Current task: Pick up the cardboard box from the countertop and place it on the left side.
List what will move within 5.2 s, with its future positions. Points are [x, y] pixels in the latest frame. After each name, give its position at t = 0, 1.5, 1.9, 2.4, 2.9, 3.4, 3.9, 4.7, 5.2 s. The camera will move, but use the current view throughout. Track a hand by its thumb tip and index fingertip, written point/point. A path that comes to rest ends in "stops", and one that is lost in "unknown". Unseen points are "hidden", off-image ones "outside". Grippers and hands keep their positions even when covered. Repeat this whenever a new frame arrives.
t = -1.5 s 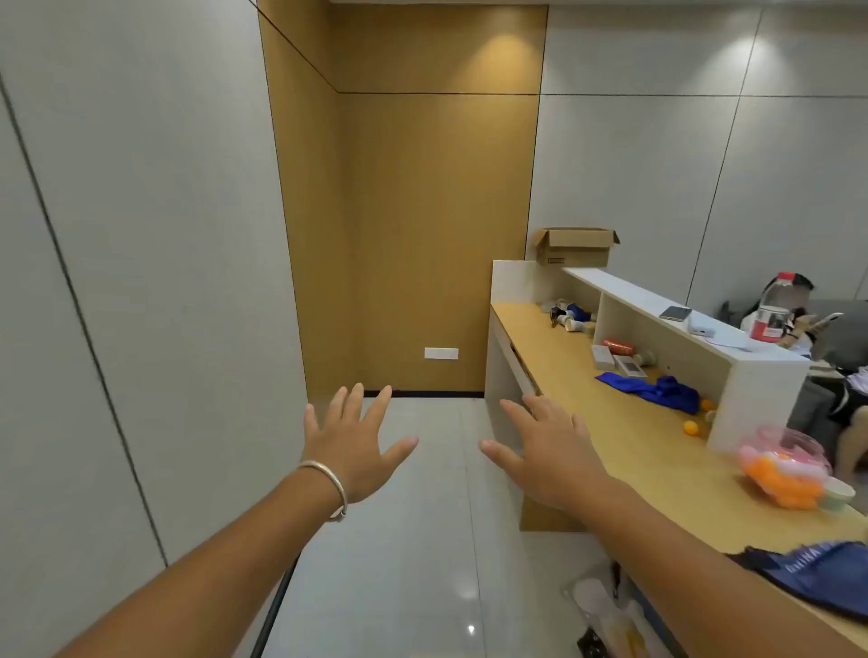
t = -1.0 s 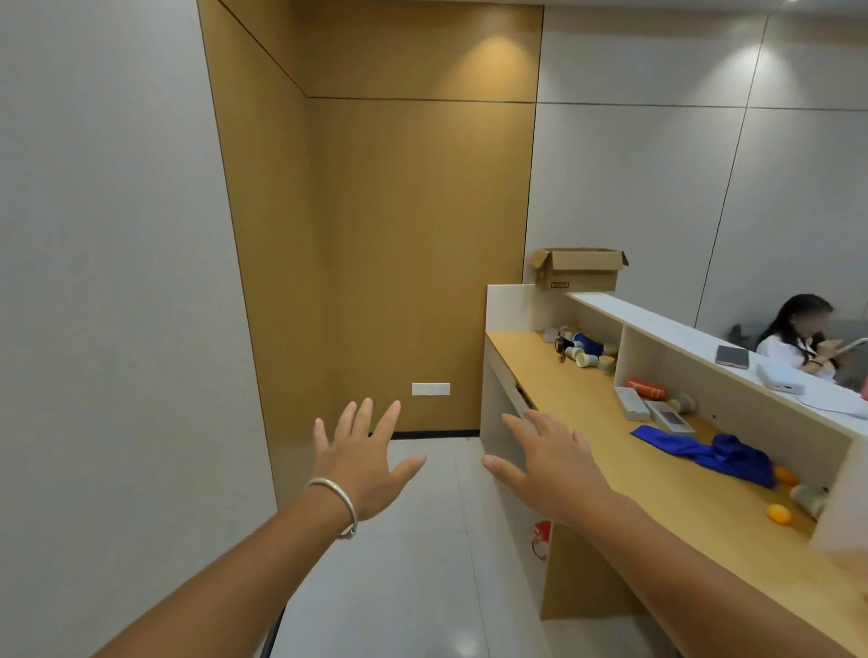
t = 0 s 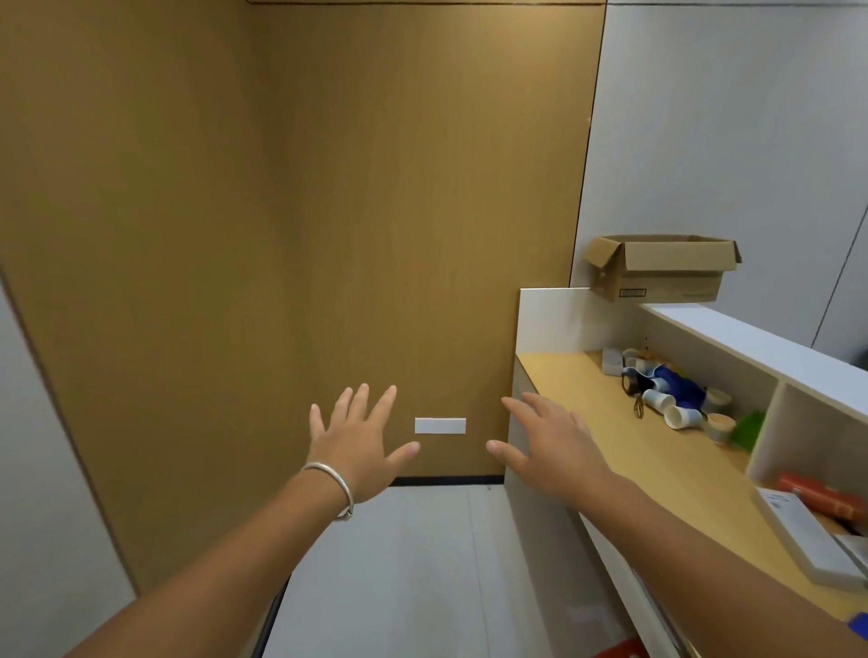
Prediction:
cardboard box: [660, 269] [660, 269] [660, 269] [660, 269] [657, 280] [639, 278] [596, 293] [556, 361] [547, 363]
left hand: [416, 438]/[391, 381] [458, 283]/[449, 266] [509, 268]/[508, 252] [577, 263]/[583, 246] [603, 259]/[615, 239] [586, 258]/[586, 247] [531, 272]/[532, 262] [498, 328]/[503, 318] [494, 316]/[509, 313]
right hand: [488, 437]/[504, 391] [483, 281]/[490, 269] [524, 270]/[536, 261] [589, 264]/[605, 253] [612, 250]/[634, 238] [589, 253]/[598, 249] [531, 269]/[539, 265] [508, 323]/[520, 319] [572, 357]/[590, 354]

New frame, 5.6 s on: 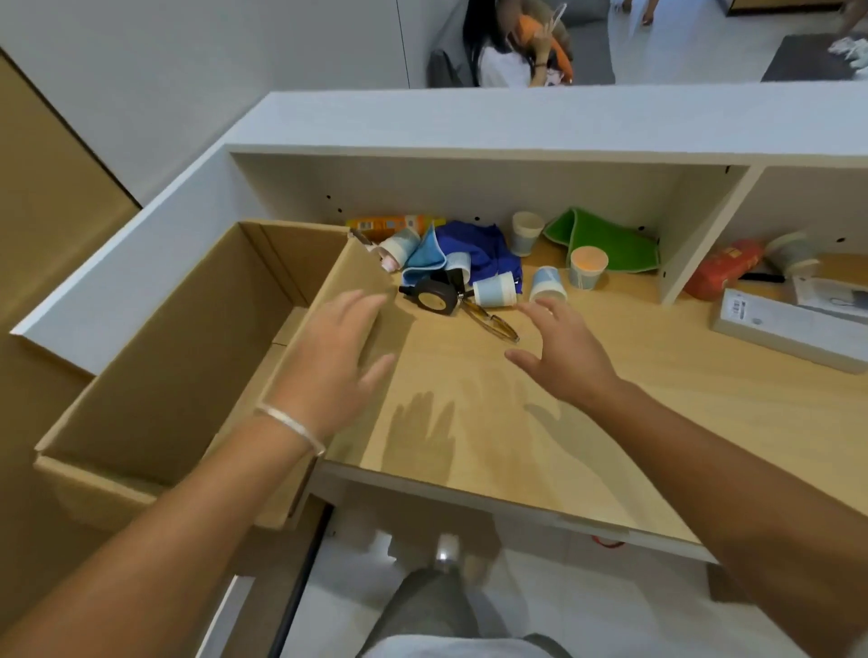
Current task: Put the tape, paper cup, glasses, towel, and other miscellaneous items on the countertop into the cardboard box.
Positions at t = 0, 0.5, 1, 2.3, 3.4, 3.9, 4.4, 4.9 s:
black tape measure: [433, 296] [438, 296] [443, 297] [240, 344] [280, 385] stops
blue and white paper cup: [548, 285] [548, 285] [543, 291] [295, 306] hidden hidden hidden [312, 348]
stack of paper cups: [495, 290] [495, 290] [495, 290] [495, 290] [495, 290] [506, 303] [448, 246] [230, 268]
blue and white paper cup: [587, 266] [587, 266] [587, 266] [587, 266] hidden [583, 281] [507, 248] [320, 211]
orange ping-pong ball: hidden [580, 260] [580, 260] hidden hidden [583, 266] [508, 229] [291, 197]
left hand: [395, 354]/[385, 289] [454, 298]/[457, 264] [429, 301]/[440, 284] [235, 341]/[224, 325] [469, 246]/[455, 206] [506, 309]/[501, 274] [452, 250]/[435, 203] [228, 274]/[185, 222]
right hand: [507, 351]/[520, 301] [522, 315]/[531, 272] [554, 307]/[535, 280] [288, 246]/[272, 245] [540, 271]/[544, 230] [574, 283]/[577, 251] [500, 243]/[498, 201] [289, 218]/[273, 153]

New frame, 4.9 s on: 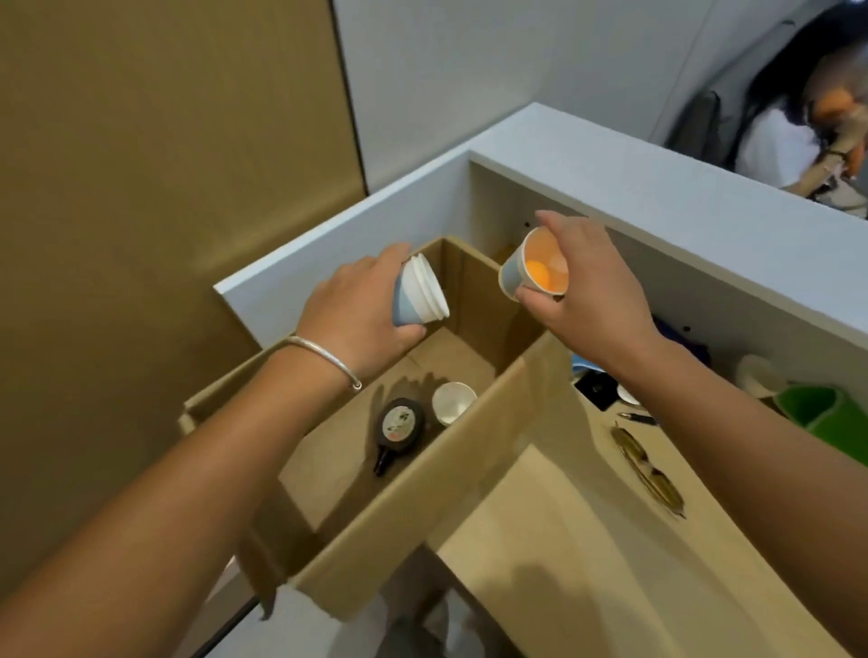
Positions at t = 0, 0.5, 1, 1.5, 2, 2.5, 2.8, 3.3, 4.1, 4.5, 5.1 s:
stack of paper cups: [419, 292] [360, 414] stops
blue and white paper cup: [534, 266] [457, 339] stops
yellow-tinted glasses: [648, 471] [648, 471] [648, 471] [648, 471] [662, 496] [625, 502] [635, 472] [426, 342] hidden hidden hidden
green towel: [827, 417] [827, 417] [827, 417] [827, 417] [821, 432] [736, 468] [711, 422] [489, 278] [426, 360] stops
black pen: [639, 418] [639, 418] [639, 418] [639, 418] [639, 418] [639, 418] [639, 418] [639, 418] [639, 418] [639, 418] [657, 424]
left hand: [428, 328]/[413, 252] [394, 355]/[377, 283] [563, 365]/[571, 298] [647, 454]/[690, 417] [649, 474]/[680, 461] [599, 478]/[608, 473] [606, 457]/[614, 452] [417, 366]/[415, 341] [629, 434]/[637, 371] [649, 450]/[649, 399] [645, 421]/[645, 415]
right hand: [520, 291]/[543, 212] [461, 327]/[474, 266] [666, 387]/[692, 338] [803, 482]/[845, 448] [828, 459]/[867, 431] [801, 509]/[782, 486] [783, 467]/[769, 441] [553, 322]/[542, 287] [686, 417]/[697, 373] [748, 427]/[763, 378] [762, 410]/[748, 398]

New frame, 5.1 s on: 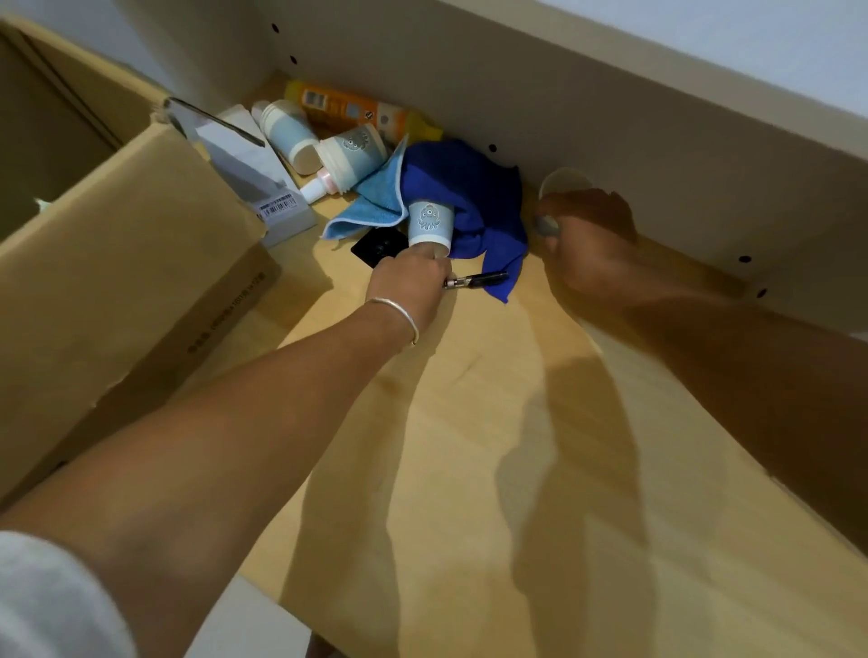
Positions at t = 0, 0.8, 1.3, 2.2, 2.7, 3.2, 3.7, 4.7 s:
black pen: [472, 281] [39, 184] hidden hidden hidden hidden outside hidden
blue and white paper cup: [560, 204] [264, 95] [57, 179] [74, 249] stops
light blue towel: [373, 199] [373, 199] [373, 199] [373, 199] [397, 190] [401, 203] [343, 152] outside
dark blue cloth: [465, 199] [465, 199] [465, 199] [465, 199] [458, 197] [464, 205] [443, 171] [2, 285]
left hand: [435, 277]/[440, 271] outside outside [371, 259]/[366, 181] [404, 232]/[391, 157] [378, 204]/[373, 193] [233, 93]/[259, 54] outside
right hand: [558, 232]/[547, 221] [228, 108]/[188, 94] outside [448, 261]/[469, 184] [470, 244]/[465, 172] [495, 208]/[500, 186] [473, 162]/[468, 143] [14, 70]/outside

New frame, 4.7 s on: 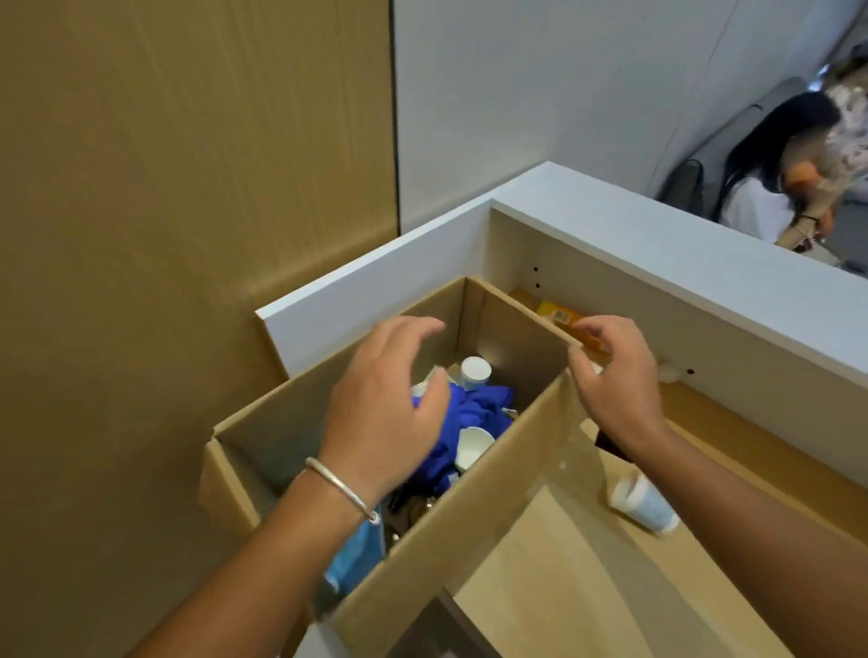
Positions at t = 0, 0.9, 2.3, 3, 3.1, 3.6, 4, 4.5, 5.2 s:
blue and white paper cup: [644, 503] [652, 561] [440, 387] hidden hidden hidden hidden hidden hidden
stack of paper cups: [611, 367] [611, 367] [575, 325] [511, 392] stops
black square card: [610, 445] [610, 445] [610, 445] [610, 445] [610, 445] [610, 445] [610, 445] [628, 446] [601, 480]
orange ping-pong ball: hidden hidden hidden outside outside outside outside [662, 515] [711, 511]
left hand: [439, 367]/[444, 324] [625, 558]/[633, 522] [442, 425]/[434, 358] [499, 488]/[492, 412] [520, 493]/[516, 418] [649, 551]/[655, 481] [617, 464]/[621, 420] [632, 449]/[637, 425] [589, 484]/[597, 446]
right hand: [572, 344]/[571, 322] [624, 405]/[628, 366] [573, 341]/[595, 287] [652, 420]/[670, 373] [670, 437]/[687, 390] [705, 615]/[707, 552] [672, 595]/[664, 535] [621, 559]/[605, 518] [675, 537]/[673, 501]

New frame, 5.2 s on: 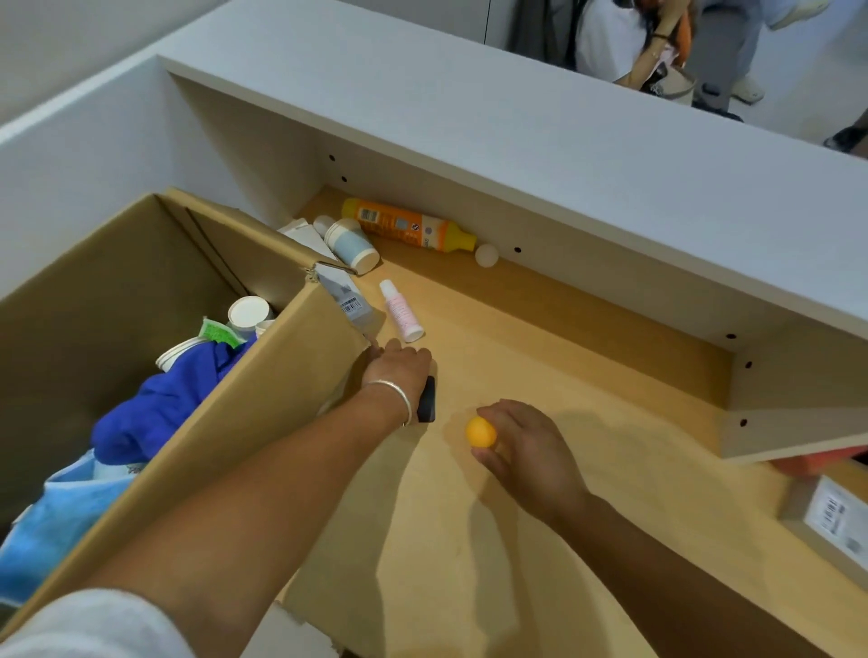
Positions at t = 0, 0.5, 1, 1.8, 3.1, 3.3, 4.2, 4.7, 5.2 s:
black square card: [425, 399] [404, 406] outside hidden hidden hidden hidden hidden hidden
orange ping-pong ball: [481, 431] [483, 325] [132, 306] [188, 393] stops
small pink bottle: [401, 311] [401, 311] [401, 311] [401, 311] [415, 345] [340, 339] [97, 530] stops
white ping-pong ball: [487, 255] [487, 255] [487, 255] [487, 255] [453, 283] [408, 274] [223, 354] stops
left hand: [406, 410]/[413, 365] [406, 408]/[399, 363] outside [468, 381]/[441, 307] [417, 395]/[430, 350] [338, 437]/[339, 363] [75, 467]/[27, 365] [423, 370]/[413, 283] [416, 278]/[372, 232]
right hand: [476, 451]/[478, 411] [476, 344]/[491, 296] [102, 323]/[127, 243] [489, 310]/[510, 257] [439, 291]/[437, 269] [381, 286]/[378, 256] [237, 285]/[231, 242] [415, 268]/[416, 226] [425, 265]/[426, 233]

